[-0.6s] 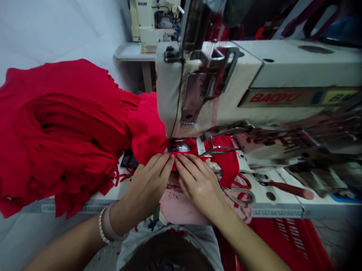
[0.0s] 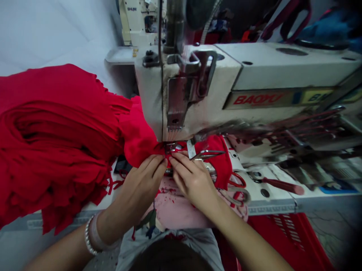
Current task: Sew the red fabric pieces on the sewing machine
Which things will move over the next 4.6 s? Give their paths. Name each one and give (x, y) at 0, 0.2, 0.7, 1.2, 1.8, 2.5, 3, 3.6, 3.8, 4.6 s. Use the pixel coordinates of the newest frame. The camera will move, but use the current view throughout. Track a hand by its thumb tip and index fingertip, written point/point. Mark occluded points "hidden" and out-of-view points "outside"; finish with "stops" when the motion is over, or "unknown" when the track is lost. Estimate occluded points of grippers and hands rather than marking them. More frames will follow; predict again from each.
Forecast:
left hand: (158, 173)/(167, 162) (157, 169)/(167, 162) (147, 160)/(140, 154) (99, 147)/(100, 147) (159, 175)/(166, 162) (159, 174)/(167, 161) (159, 174)/(165, 160) (156, 166)/(167, 158) (155, 166)/(166, 158) unknown
right hand: (175, 168)/(169, 159) (175, 168)/(169, 160) (187, 185)/(181, 177) unknown

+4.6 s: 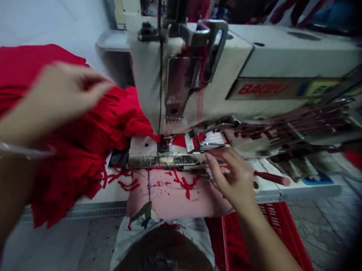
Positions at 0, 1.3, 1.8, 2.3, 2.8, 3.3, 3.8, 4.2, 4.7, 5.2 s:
red fabric piece: hidden hidden (139, 136) (138, 130) (141, 130) (139, 129) (139, 130) (139, 130) (138, 128) (136, 128)

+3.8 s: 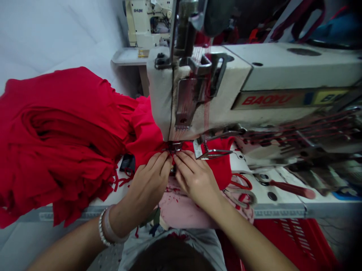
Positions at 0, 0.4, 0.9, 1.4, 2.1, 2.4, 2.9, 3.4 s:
left hand: (161, 171)/(169, 158) (162, 167)/(171, 159) (149, 160)/(139, 150) (77, 143)/(101, 139) (163, 174)/(171, 159) (165, 175)/(171, 161) (164, 173)/(171, 158) (161, 173)/(171, 160)
right hand: (178, 167)/(173, 158) (179, 165)/(172, 158) (202, 182)/(203, 175) (180, 177)/(171, 170) (183, 174)/(177, 162) (179, 177)/(172, 164) (179, 174)/(173, 161) (178, 166)/(172, 158)

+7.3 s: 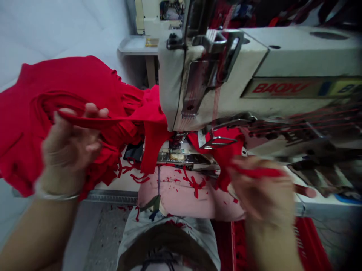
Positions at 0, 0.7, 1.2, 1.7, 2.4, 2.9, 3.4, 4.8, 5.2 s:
left hand: (67, 111)/(101, 104) (165, 162)/(173, 153) (168, 163)/(174, 152) (166, 162)/(175, 151) (166, 156)/(174, 151) (161, 148)/(156, 137) (60, 128)/(94, 117) (166, 163)/(174, 151) (165, 161)/(173, 150)
right hand: (252, 171)/(237, 154) (182, 167)/(175, 156) (183, 166)/(177, 155) (183, 164)/(177, 153) (182, 157)/(176, 150) (196, 172)/(193, 165) (198, 175)/(192, 167) (182, 166)/(177, 155) (181, 161)/(177, 149)

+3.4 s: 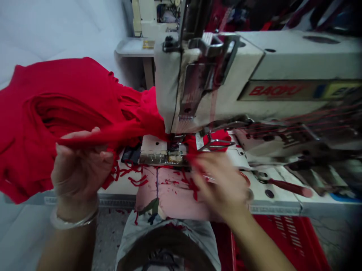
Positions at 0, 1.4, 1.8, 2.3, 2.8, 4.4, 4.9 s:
red fabric piece: (149, 126) (152, 130) (150, 130) (150, 128) (151, 126) (164, 125) (164, 125)
red fabric piece: hidden hidden hidden hidden hidden (77, 67) (112, 96)
left hand: (54, 132)/(90, 120) (165, 165)/(173, 153) (164, 163)/(172, 152) (166, 159)/(174, 152) (162, 156)/(173, 150) outside unknown
right hand: (197, 178)/(191, 169) (181, 168)/(176, 157) (180, 163)/(175, 152) (179, 158)/(174, 150) (183, 158)/(176, 150) unknown

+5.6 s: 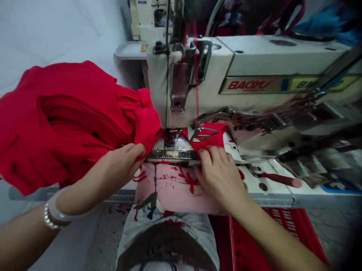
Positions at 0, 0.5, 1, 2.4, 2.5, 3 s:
left hand: (138, 157)/(137, 158) (125, 168)/(126, 163) (82, 122)/(93, 119) (161, 157)/(170, 146) (161, 156)/(169, 146) (160, 153)/(169, 146)
right hand: (203, 162)/(206, 157) (216, 170)/(211, 169) unknown

